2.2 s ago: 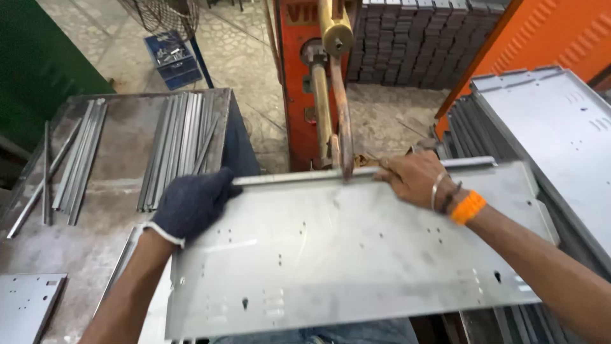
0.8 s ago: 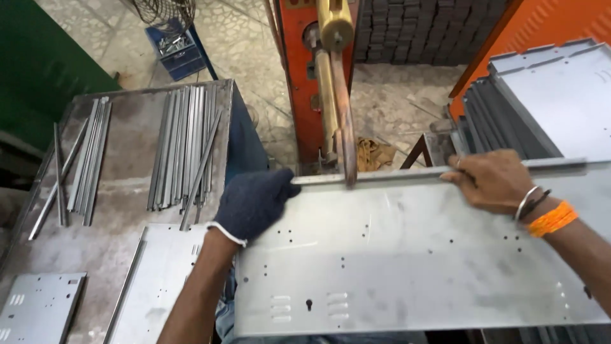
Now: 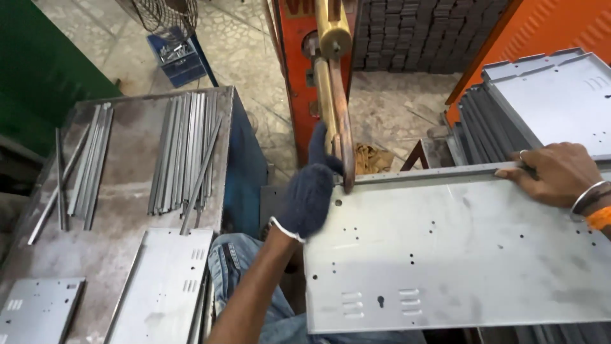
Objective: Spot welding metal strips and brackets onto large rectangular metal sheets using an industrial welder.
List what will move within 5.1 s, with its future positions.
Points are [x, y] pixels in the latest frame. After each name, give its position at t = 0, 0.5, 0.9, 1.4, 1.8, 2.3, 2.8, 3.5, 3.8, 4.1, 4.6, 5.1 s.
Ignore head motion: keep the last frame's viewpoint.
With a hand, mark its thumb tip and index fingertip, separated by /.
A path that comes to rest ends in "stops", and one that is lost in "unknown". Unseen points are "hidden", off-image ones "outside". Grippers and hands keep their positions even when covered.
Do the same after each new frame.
large perforated metal sheet: [487, 250] [331, 263] [292, 261] [301, 266] [235, 270] [236, 272] [239, 271] [218, 266] [238, 287] outside outside [220, 335]
long metal guide bar: [487, 171] [336, 180] [299, 186] [308, 191] [256, 191] [244, 198] [253, 203] [228, 201] [236, 205] [296, 254] [302, 272] [382, 238]
thin metal strip: [487, 177] [336, 185] [304, 190] [313, 195] [269, 193] [261, 201] [267, 205] [241, 204] [252, 207] [295, 259] [302, 276] hidden
left hand: [326, 162]/[315, 126] [209, 200]/[201, 199] [306, 198]/[303, 174] [323, 199]/[310, 200] [277, 196]/[257, 199] [267, 201]/[252, 203] [272, 206]/[266, 204] [250, 203]/[236, 204] [258, 219]/[245, 221] [333, 258]/[317, 257] [307, 287]/[308, 264] [177, 313]/[179, 298]
right hand: [502, 174]/[531, 177] [407, 176]/[418, 168] [372, 187]/[394, 189] [373, 191]/[392, 193] [380, 187]/[380, 176] [378, 188]/[369, 177] [385, 197]/[379, 188] [383, 192]/[377, 190] [384, 194]/[379, 188] [379, 270]/[376, 243] [333, 287]/[336, 255] [432, 254]/[440, 246]

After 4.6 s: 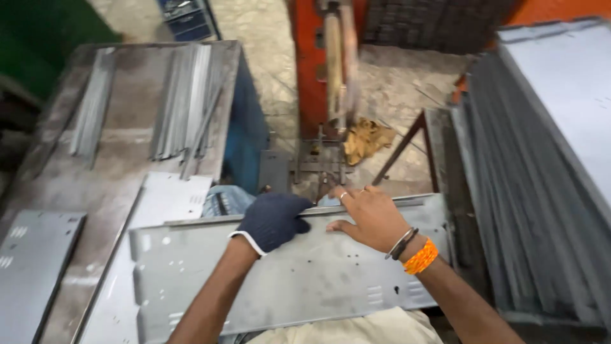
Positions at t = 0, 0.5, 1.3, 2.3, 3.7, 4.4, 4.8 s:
large perforated metal sheet: [291, 272] [219, 264] [116, 285] [213, 163] hidden hidden hidden
long metal guide bar: [301, 211] [380, 194] [303, 201] [573, 131] outside outside outside
large perforated metal sheet: [573, 105] [573, 105] [573, 105] [573, 105] outside outside outside
left hand: [305, 227]/[307, 207] [178, 246]/[180, 234] [193, 237]/[179, 223] [454, 211]/[455, 201] [602, 208]/outside outside outside
right hand: [330, 225]/[335, 197] [427, 210]/[435, 204] [331, 208]/[335, 200] [576, 146]/[594, 158] outside outside outside

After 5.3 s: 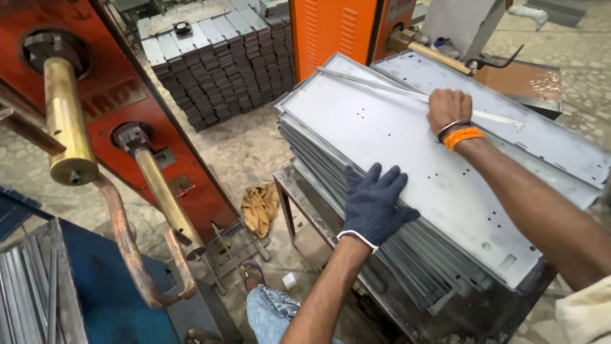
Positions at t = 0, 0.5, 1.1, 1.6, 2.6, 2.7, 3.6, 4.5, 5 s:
long metal guide bar: [420, 97] [420, 81] [411, 60] [386, 77] [425, 68] [396, 75] [338, 55] [200, 181] [316, 173]
large perforated metal sheet: [420, 162] [434, 160] [442, 157] [429, 157] [395, 184] [398, 182] [383, 196] [175, 340] [161, 311]
large perforated metal sheet: hidden hidden hidden hidden [466, 158] [337, 141] stops
left hand: [418, 216]/[404, 174] [417, 218]/[406, 173] [419, 117]/[391, 99] [444, 100]/[389, 96] [392, 132]/[375, 133] [396, 128]/[378, 132] [305, 189]/[312, 171] outside/[144, 342] [43, 337]/[28, 335]
right hand: [439, 109]/[438, 108] [433, 91]/[444, 91] [420, 71]/[431, 65] [403, 91]/[393, 80] [420, 76]/[423, 69] [398, 84]/[400, 88] [351, 88]/[371, 94] [221, 215]/[243, 221] [330, 175]/[331, 163]

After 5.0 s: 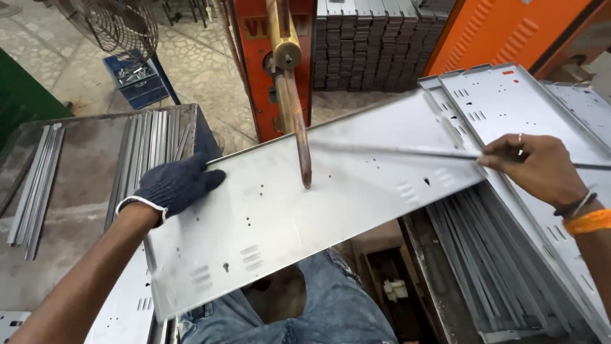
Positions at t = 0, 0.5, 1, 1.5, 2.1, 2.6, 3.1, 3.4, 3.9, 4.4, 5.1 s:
long metal guide bar: [468, 156] [327, 137] [325, 136] [321, 140] [335, 134] [308, 134] [303, 136] [299, 136] [298, 136] [300, 139] [305, 140]
large perforated metal sheet: [310, 201] [309, 193] [311, 201] [316, 206] [327, 188] [317, 193] [313, 198] [313, 198] [306, 200] [307, 203] [310, 203]
thin metal strip: [181, 148] [181, 148] hidden hidden [174, 175] [146, 197] [145, 263] [202, 187] [304, 150] [310, 145] [314, 147]
left hand: [226, 178]/[208, 174] [225, 185]/[219, 149] [217, 159]/[218, 153] [132, 129]/[134, 119] [158, 228]/[150, 230] [111, 255]/[120, 255] outside [30, 228]/[40, 218] [180, 168]/[173, 167] [158, 153]/[155, 144] [188, 162]/[188, 149]
right hand: [484, 162]/[488, 153] [342, 146]/[347, 117] [348, 129]/[353, 129] [345, 142]/[338, 136] [358, 144]/[353, 132] [342, 140]/[335, 129] [325, 132]/[321, 128] [317, 131]/[313, 128] [320, 141]/[318, 133] [331, 144]/[329, 133] [326, 141]/[328, 138]

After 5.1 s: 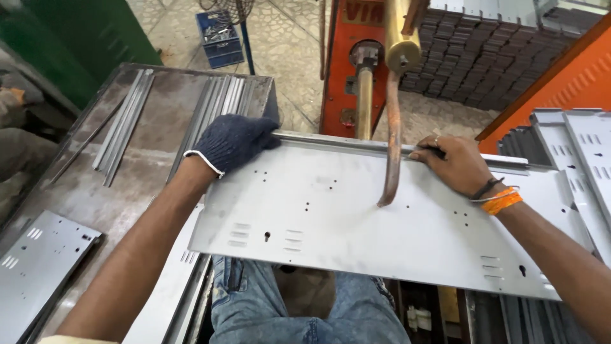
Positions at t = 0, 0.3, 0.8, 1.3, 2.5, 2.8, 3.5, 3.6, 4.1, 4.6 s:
long metal guide bar: [396, 148] [402, 148] [408, 184] [416, 202] [518, 215] [533, 220] [379, 189] [363, 186] [349, 188] [349, 188]
large perforated metal sheet: [382, 215] [382, 215] [390, 258] [399, 277] [494, 294] [512, 299] [361, 263] [345, 262] [322, 258] [324, 259]
thin metal strip: [391, 154] [399, 155] [407, 188] [415, 206] [517, 222] [531, 226] [378, 193] [362, 191] [347, 193] hidden
left hand: [274, 139]/[276, 125] [273, 143]/[273, 134] [277, 174]/[274, 162] [280, 188]/[278, 178] [359, 182]/[358, 150] [353, 180]/[361, 181] [255, 177]/[251, 166] [230, 175]/[228, 159] [362, 200]/[353, 189] [362, 196]/[358, 188]
right hand: [416, 154]/[417, 150] [430, 157]/[437, 155] [441, 194]/[455, 198] [449, 207]/[458, 209] [529, 220]/[552, 226] [552, 230]/[574, 230] [442, 200]/[455, 194] [432, 197]/[449, 199] [411, 204]/[427, 209] [408, 207]/[423, 209]

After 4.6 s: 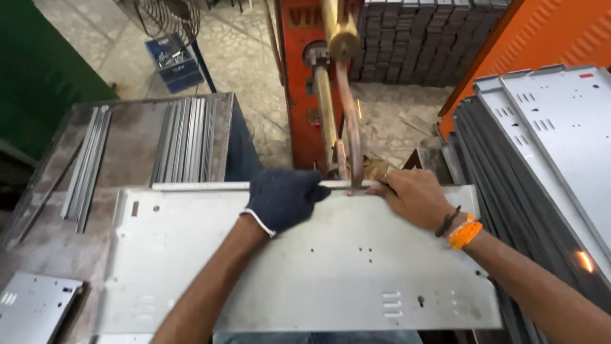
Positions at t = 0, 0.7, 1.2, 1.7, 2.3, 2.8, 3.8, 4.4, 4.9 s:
long metal guide bar: [310, 185] [235, 202] [260, 240] [304, 271] [341, 269] [257, 283] [574, 201] [550, 186] [496, 163]
large perforated metal sheet: [301, 260] [209, 266] outside outside outside outside hidden hidden [189, 291]
thin metal strip: hidden hidden [260, 244] [304, 275] hidden hidden hidden hidden hidden
large perforated metal sheet: [568, 143] [568, 143] [568, 143] [568, 143] [568, 143] [568, 143] [568, 143] [564, 239] [432, 217]
left hand: [323, 191]/[318, 184] [254, 199]/[243, 195] [285, 242]/[273, 241] [317, 279]/[308, 268] [105, 331]/[112, 319] [127, 304]/[140, 291] [550, 270]/[543, 216] [509, 195]/[531, 207] [398, 237]/[398, 223]
right hand: [370, 190]/[384, 190] [394, 196]/[371, 171] [376, 239]/[367, 212] [357, 277]/[361, 256] [381, 285]/[389, 275] [312, 292]/[321, 281] [577, 219]/[593, 213] [559, 202]/[560, 209] [507, 187]/[491, 195]

